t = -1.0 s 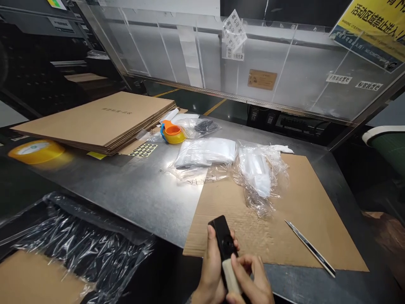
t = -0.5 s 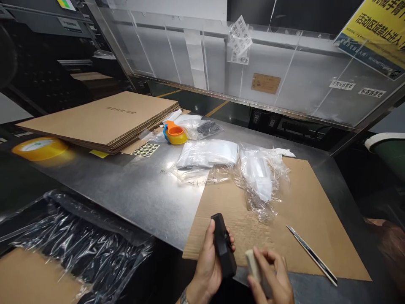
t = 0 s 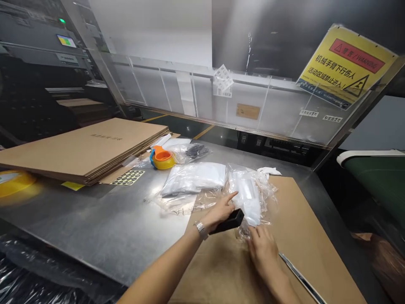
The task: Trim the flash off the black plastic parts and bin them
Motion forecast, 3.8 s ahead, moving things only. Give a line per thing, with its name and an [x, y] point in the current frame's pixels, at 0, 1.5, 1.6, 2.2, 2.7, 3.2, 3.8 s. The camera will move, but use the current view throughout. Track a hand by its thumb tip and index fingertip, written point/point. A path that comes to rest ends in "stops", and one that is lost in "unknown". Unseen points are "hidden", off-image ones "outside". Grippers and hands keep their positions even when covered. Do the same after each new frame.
black plastic housing: [228, 222] [218, 225] [219, 227] [205, 240] [189, 285] [196, 291] [218, 297]
left hand: [237, 208]/[239, 194] [230, 211]/[225, 212] [231, 213]/[226, 213] [220, 211]/[226, 216] [211, 257]/[224, 267] [195, 258]/[212, 260] [212, 282]/[215, 276]
right hand: [252, 239]/[249, 233] [236, 231]/[231, 226] [236, 230]/[230, 217] [242, 253]/[233, 242] [231, 235]/[228, 222] [235, 256]/[228, 240] outside/[226, 287]

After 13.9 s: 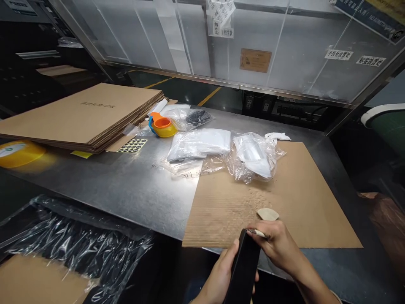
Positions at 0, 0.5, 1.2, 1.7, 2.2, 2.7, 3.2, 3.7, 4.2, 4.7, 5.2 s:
black plastic housing: [244, 269] [237, 257] [242, 263] [240, 263] [236, 256] [240, 254] [212, 215] [235, 208] [237, 196] stops
slim utility knife: [260, 234] [258, 255] [268, 253] [271, 252] [259, 265] [265, 252] [306, 219] [289, 203] hidden hidden hidden
left hand: [239, 235]/[256, 268] [226, 233]/[240, 240] [230, 238]/[251, 256] [232, 235]/[254, 248] [227, 230]/[248, 247] [230, 229]/[245, 242] [209, 199]/[234, 213] [233, 203]/[233, 198] [228, 198]/[227, 189] [238, 179]/[241, 172] [243, 155]/[236, 140]
right hand: [249, 231]/[247, 245] [240, 265]/[242, 249] [255, 231]/[250, 242] [257, 230]/[253, 244] [244, 268]/[245, 266] [250, 250]/[254, 246] [299, 216]/[303, 214] [287, 204]/[288, 196] [263, 172]/[259, 178] [257, 168]/[254, 161] [266, 163]/[264, 164]

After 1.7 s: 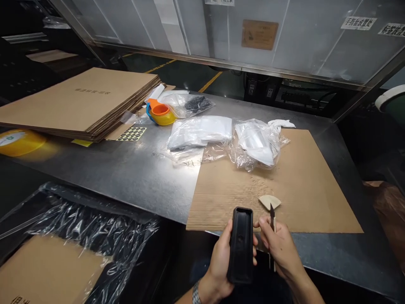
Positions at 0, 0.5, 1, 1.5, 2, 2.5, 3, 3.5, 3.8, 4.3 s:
black plastic housing: [242, 246] [238, 240] [242, 239] [215, 202] [238, 197] [239, 186] stops
slim utility knife: [273, 236] [261, 248] [267, 236] [307, 206] [291, 190] hidden hidden hidden hidden hidden
left hand: [234, 219]/[256, 232] [229, 215]/[249, 231] [232, 214]/[247, 226] [210, 185]/[236, 199] [235, 190]/[235, 186] [229, 185]/[229, 176] [240, 166]/[243, 159] [245, 141]/[238, 126] [247, 133]/[246, 136] [245, 130]/[246, 131]
right hand: [259, 215]/[255, 228] [245, 250]/[246, 248] [252, 234]/[256, 230] [301, 203]/[305, 202] [289, 191]/[290, 184] [265, 159]/[261, 166] [259, 156]/[257, 149] [269, 151]/[266, 152] [266, 157]/[259, 156] unknown

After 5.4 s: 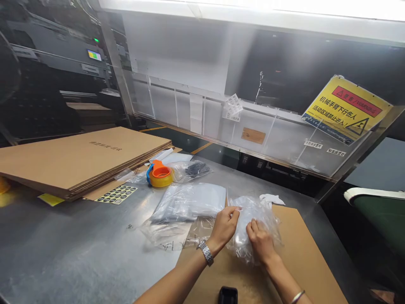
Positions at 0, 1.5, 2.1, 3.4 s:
black plastic housing: [228, 296] [228, 296] [228, 296] outside
small clear plastic bag: hidden hidden [246, 261] outside
left hand: [238, 208]/[241, 219] [242, 269]/[248, 240] [242, 246]/[245, 256] outside
right hand: [247, 232]/[245, 227] [245, 241]/[247, 239] [251, 245]/[250, 255] outside

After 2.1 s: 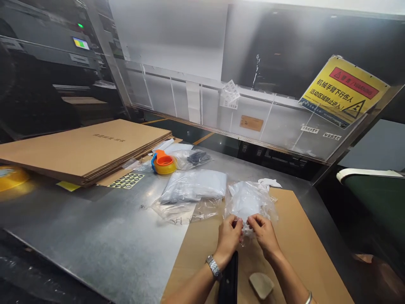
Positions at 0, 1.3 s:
black plastic housing: [230, 280] outside
small clear plastic bag: [244, 230] [224, 266]
left hand: [241, 218]/[244, 227] [214, 297]/[223, 297]
right hand: [248, 217]/[247, 225] outside

